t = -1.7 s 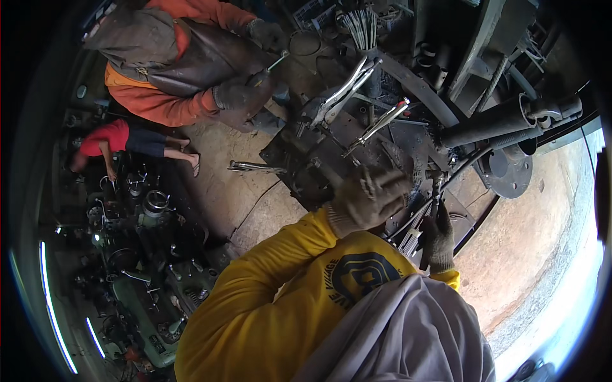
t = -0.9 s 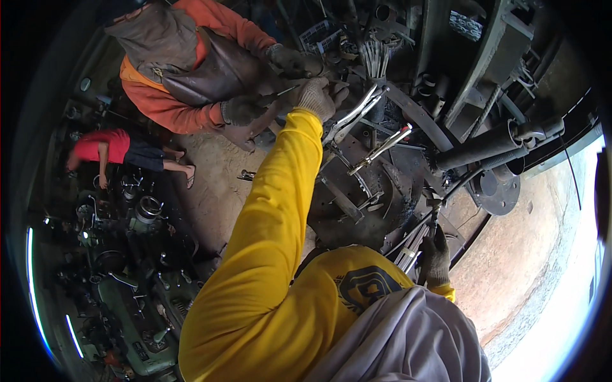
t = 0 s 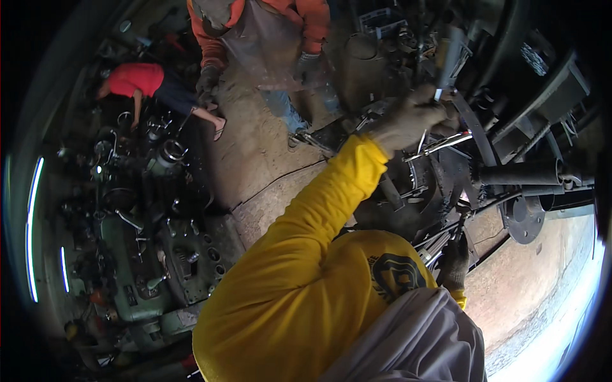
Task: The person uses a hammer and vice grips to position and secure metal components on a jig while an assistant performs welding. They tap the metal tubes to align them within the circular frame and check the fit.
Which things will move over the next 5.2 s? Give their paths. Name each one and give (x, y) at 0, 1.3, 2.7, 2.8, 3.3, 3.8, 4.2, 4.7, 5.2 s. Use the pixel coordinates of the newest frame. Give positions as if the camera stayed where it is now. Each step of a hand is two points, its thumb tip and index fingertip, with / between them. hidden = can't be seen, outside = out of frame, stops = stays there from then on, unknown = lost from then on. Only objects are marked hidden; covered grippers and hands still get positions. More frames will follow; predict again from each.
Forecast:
ball-peen hammer: (461, 225) (456, 249) (458, 262) (460, 263) (456, 262) (457, 263) (471, 249) (431, 218) (424, 202)
chipping hammer: (447, 65) (453, 147) (441, 141) (453, 148) (445, 142) (459, 152) (463, 201) (458, 212) (443, 232)
left hand: (446, 108)/(451, 99) (425, 137)/(429, 127) (459, 169)/(453, 165) (457, 181)/(452, 176) (428, 137)/(427, 128) (441, 153)/(448, 141) (445, 210)/(447, 202) (443, 224)/(441, 228) (437, 228)/(437, 219)
right hand: (451, 241)/(454, 231) (447, 259)/(452, 250) (445, 272)/(452, 265) (446, 272)/(453, 265) (443, 271)/(449, 264) (443, 273)/(451, 265) (452, 270)/(466, 258) (438, 251)/(454, 231) (450, 238)/(454, 236)

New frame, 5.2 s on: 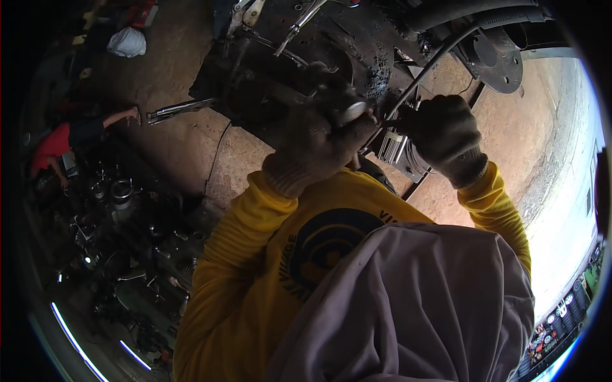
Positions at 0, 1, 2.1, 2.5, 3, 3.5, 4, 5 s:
ball-peen hammer: (335, 101) (235, 90) stops
chipping hammer: (392, 122) (352, 69) (364, 68) (366, 75) (394, 50) (347, 71) (372, 52) (393, 43)
left hand: (372, 127)/(369, 114) (255, 97)/(245, 87) (258, 95)/(243, 83) (256, 96)/(245, 86) (256, 96)/(245, 87) (255, 98)/(245, 86) (255, 98)/(241, 82) (256, 97)/(246, 86)
right hand: (406, 126)/(410, 121) (356, 99)/(354, 75) (369, 102)/(367, 85) (367, 112)/(369, 86) (379, 85)/(387, 60) (356, 100)/(354, 69) (371, 98)/(373, 65) (383, 76)/(389, 55)

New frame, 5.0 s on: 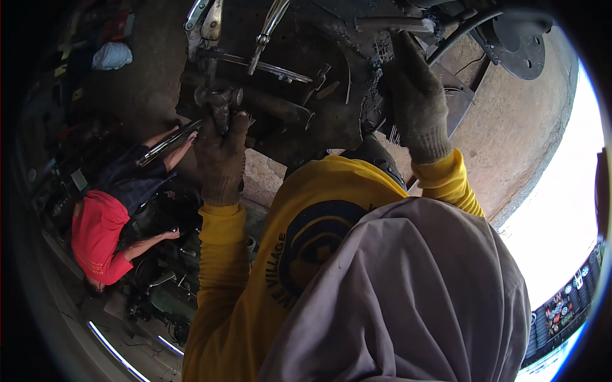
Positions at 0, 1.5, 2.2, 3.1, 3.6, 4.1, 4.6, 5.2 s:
brass-tinted vice grips: (269, 30) (273, 18) (276, 16) (277, 15) (271, 24) (268, 35) (266, 46) (276, 32)
left hand: (245, 114)/(232, 101) (219, 13)/outside outside outside outside outside outside outside
right hand: (386, 70)/(391, 40) outside outside outside outside outside outside outside

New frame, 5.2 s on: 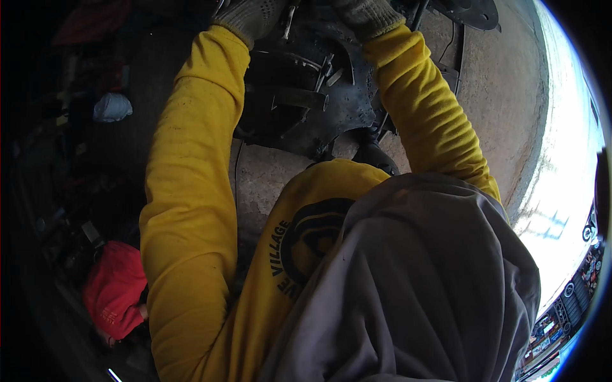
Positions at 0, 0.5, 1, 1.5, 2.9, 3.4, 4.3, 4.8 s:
brass-tinted vice grips: (292, 15) (323, 24) (337, 30) (327, 37) (317, 42) (312, 43) (314, 37) (311, 31)
left hand: outside outside (266, 57)/(268, 49) (268, 55)/(272, 52) (348, 31)/(326, 19) (336, 34)/(316, 32) (296, 55)/(276, 59) (297, 54)/(278, 55)

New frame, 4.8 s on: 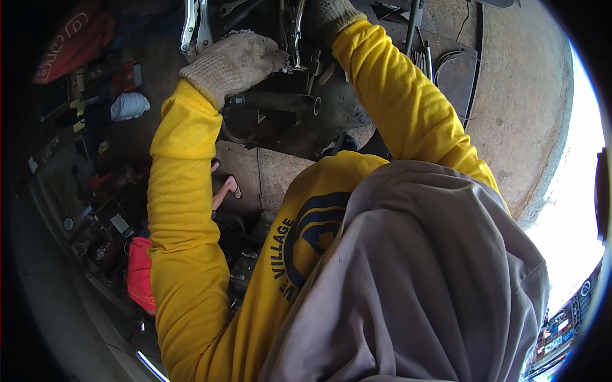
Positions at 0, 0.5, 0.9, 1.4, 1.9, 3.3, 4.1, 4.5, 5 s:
brass-tinted vice grips: (295, 27) (295, 28) (299, 28) (309, 31) (302, 32) (298, 35) (301, 33) (314, 24) (409, 98)
left hand: (281, 56)/(264, 57) (280, 56)/(270, 53) (274, 61)/(270, 55) (284, 63)/(275, 53) (281, 65)/(267, 53) (252, 73)/(256, 62) (253, 68)/(251, 63) (258, 64)/(254, 62) (260, 62)/(253, 58)
right hand: outside outside outside outside outside outside outside outside (450, 84)/(429, 51)

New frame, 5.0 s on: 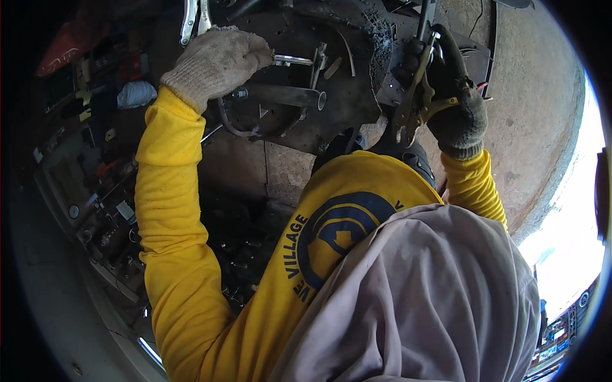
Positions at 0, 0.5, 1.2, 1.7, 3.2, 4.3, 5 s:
brass-tinted vice grips: (419, 95) (395, 148) (377, 188) (364, 174) (357, 183) (361, 179) (347, 175)
left hand: (264, 55)/(257, 51) (286, 44)/(274, 43) (285, 51)/(280, 37) (272, 45)/(257, 29) (278, 42)/(262, 39) (265, 60)/(252, 57) (272, 56)/(257, 53)
right hand: (462, 83)/(441, 47) (448, 167)/(437, 107) (404, 211)/(419, 164) (384, 170)/(380, 152) (377, 177)/(370, 165) (383, 174)/(380, 158) (369, 166)/(364, 153)

